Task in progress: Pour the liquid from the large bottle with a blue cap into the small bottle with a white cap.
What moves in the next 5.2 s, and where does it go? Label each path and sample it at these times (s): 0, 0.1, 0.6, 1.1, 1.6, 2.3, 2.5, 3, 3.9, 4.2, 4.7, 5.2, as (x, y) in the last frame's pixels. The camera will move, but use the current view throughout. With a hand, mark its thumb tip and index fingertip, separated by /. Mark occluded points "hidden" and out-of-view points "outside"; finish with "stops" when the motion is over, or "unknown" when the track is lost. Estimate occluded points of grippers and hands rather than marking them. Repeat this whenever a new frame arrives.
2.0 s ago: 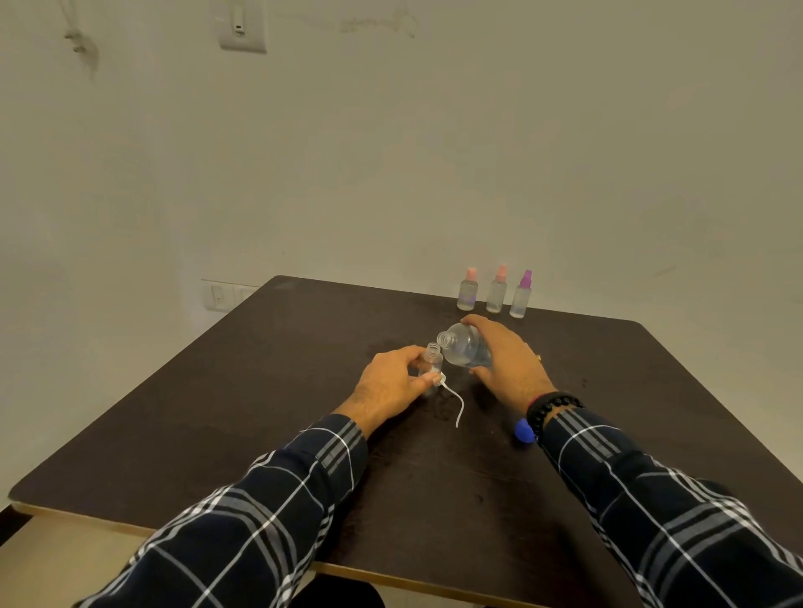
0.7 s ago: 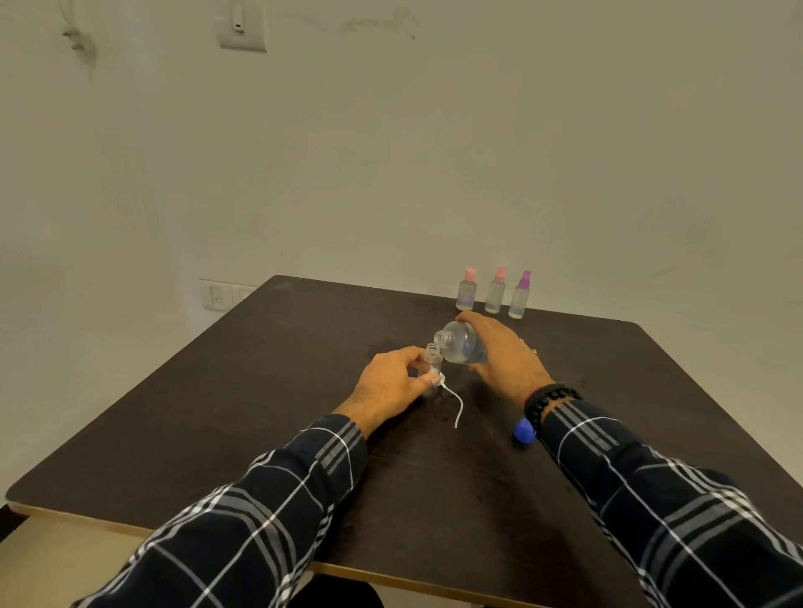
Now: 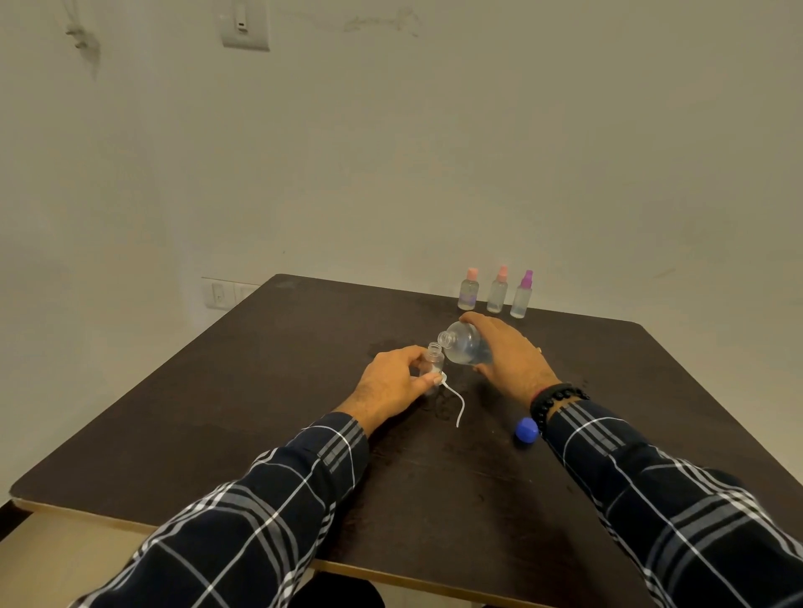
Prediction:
large clear plastic bottle with dark label: (477, 343) (476, 342) (476, 337) (476, 336) (478, 330) stops
right hand: (467, 364)/(462, 319) (468, 361)/(463, 317) (475, 354)/(460, 313) (476, 353)/(459, 313) (477, 349)/(460, 308) (486, 345)/(459, 304) (484, 347)/(459, 304) (485, 345)/(458, 303) stops

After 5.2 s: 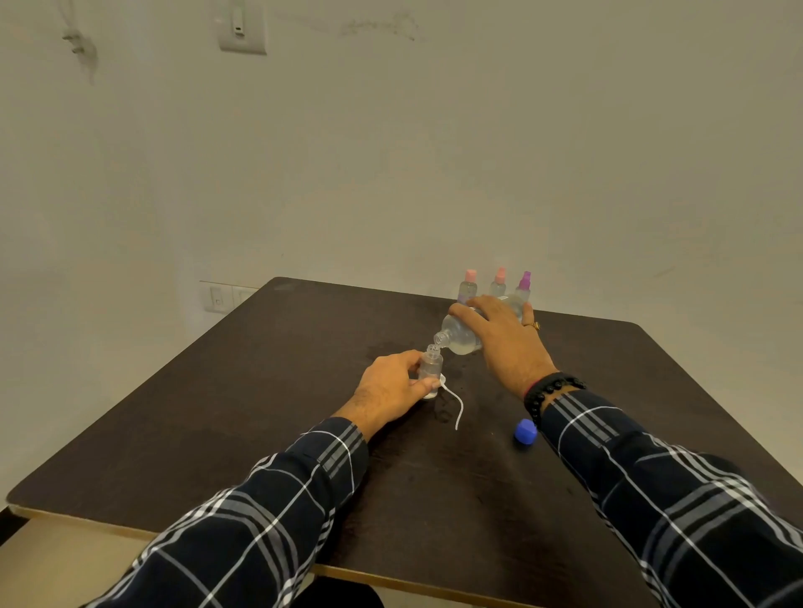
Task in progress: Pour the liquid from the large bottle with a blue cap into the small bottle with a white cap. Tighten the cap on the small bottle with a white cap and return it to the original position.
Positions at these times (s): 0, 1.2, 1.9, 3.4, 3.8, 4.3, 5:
large clear plastic bottle with dark label: (476, 327) (475, 326) (473, 336) (506, 338) stops
white spray cap with dip tube: (442, 381) (442, 381) (442, 381) (441, 388) (442, 380) (454, 348) (482, 289)
right hand: (487, 344)/(456, 304) (487, 344)/(455, 305) (479, 352)/(458, 313) (432, 380)/(423, 372) (438, 380)/(431, 373) (456, 355)/(455, 332) (473, 297)/(483, 278)

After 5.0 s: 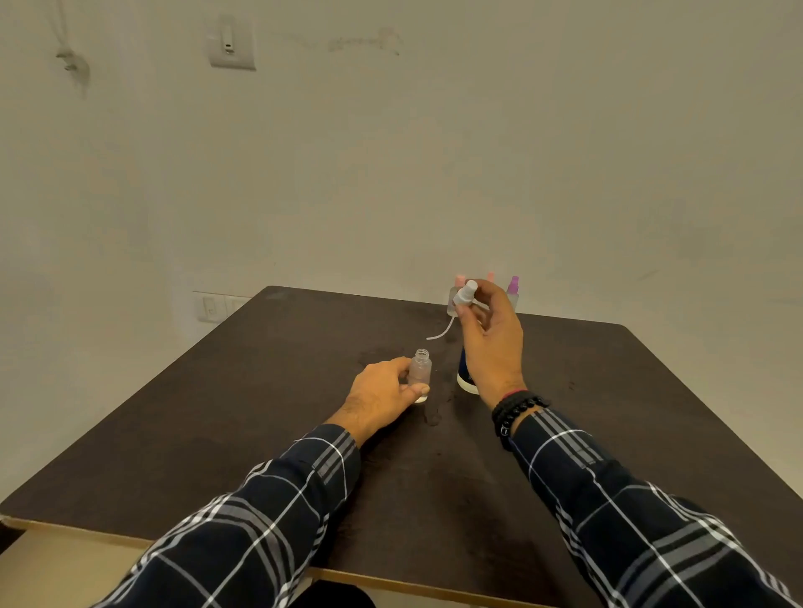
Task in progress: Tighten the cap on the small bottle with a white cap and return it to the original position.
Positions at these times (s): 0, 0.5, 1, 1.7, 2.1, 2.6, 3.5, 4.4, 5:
white spray cap with dip tube: (467, 293) (432, 307) (427, 340) (424, 345) (419, 341) (423, 345) stops
right hand: (459, 301)/(469, 283) (432, 318)/(430, 300) (422, 348)/(424, 334) (411, 353)/(426, 350) (420, 345)/(417, 336) (408, 352)/(428, 355) (420, 344)/(415, 337) (422, 362)/(419, 356) (407, 351)/(427, 353)

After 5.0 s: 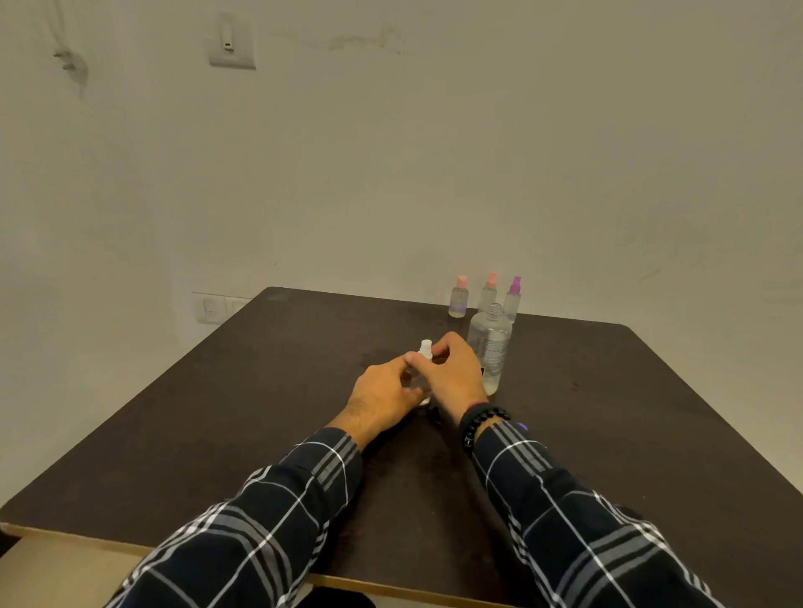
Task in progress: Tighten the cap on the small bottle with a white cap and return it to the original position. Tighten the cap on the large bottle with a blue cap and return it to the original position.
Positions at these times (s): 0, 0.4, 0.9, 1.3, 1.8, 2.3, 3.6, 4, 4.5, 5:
small clear spray bottle: (420, 380) (421, 380) (420, 380) (421, 378) (421, 380) (426, 350) (428, 297) stops
white spray cap with dip tube: (425, 350) (426, 350) (425, 350) (426, 348) (425, 353) (429, 324) (430, 276) stops
blue screw cap: (523, 426) (523, 426) (523, 426) (523, 426) (523, 426) (523, 426) (523, 426) (523, 426) (524, 434) (517, 318)
left hand: (428, 386)/(419, 366) (428, 387)/(422, 365) (426, 387)/(420, 363) (429, 387)/(420, 366) (430, 387)/(421, 370) (432, 358)/(426, 339) (431, 311)/(413, 290) (482, 314)/(477, 302) (501, 352)/(481, 314) (499, 353)/(475, 315)
right hand: (409, 353)/(430, 355) (417, 357)/(425, 356) (413, 357)/(425, 356) (420, 355)/(418, 351) (468, 336)/(503, 329) (471, 358)/(491, 336) (475, 370)/(490, 339) (474, 369)/(493, 339) (512, 430)/(513, 412) (519, 326)/(513, 309)

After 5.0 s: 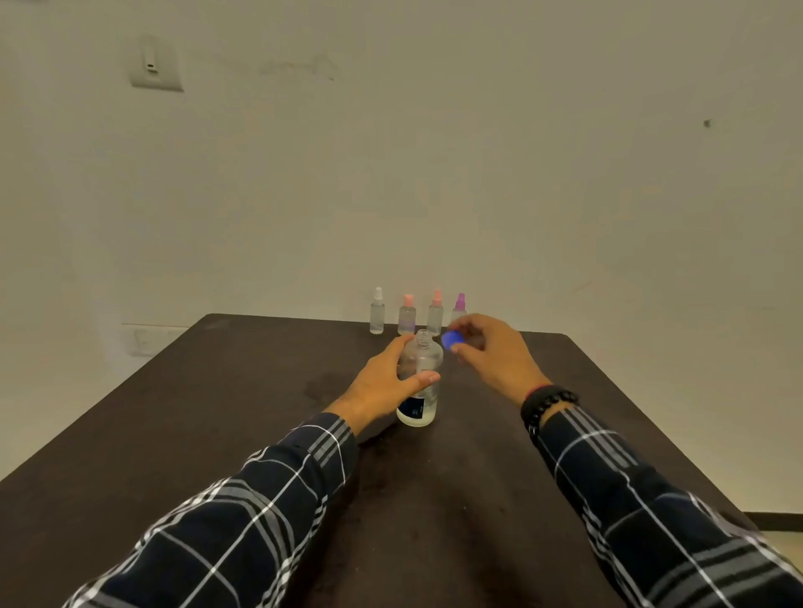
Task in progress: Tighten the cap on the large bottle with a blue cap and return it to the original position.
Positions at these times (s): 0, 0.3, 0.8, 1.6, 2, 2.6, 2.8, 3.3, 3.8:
large clear plastic bottle with dark label: (419, 381) (419, 382) (419, 382) (420, 383) (420, 381) (419, 380) (419, 379) (480, 334) (493, 315)
blue screw cap: (452, 340) (423, 332) (424, 328) (426, 330) (425, 331) (424, 332) (425, 330) (487, 297) (497, 285)
left hand: (438, 374)/(416, 336) (439, 375)/(420, 337) (439, 374)/(419, 335) (441, 375)/(420, 336) (438, 376)/(422, 338) (436, 374)/(421, 339) (433, 374)/(426, 340) (380, 303)/(360, 291) (384, 312)/(373, 303)
right hand: (456, 347)/(450, 330) (431, 333)/(414, 321) (414, 330)/(431, 326) (415, 333)/(426, 326) (432, 328)/(429, 331) (406, 399)/(422, 369) (403, 395)/(421, 364) (465, 344)/(485, 327) (478, 321)/(499, 310)

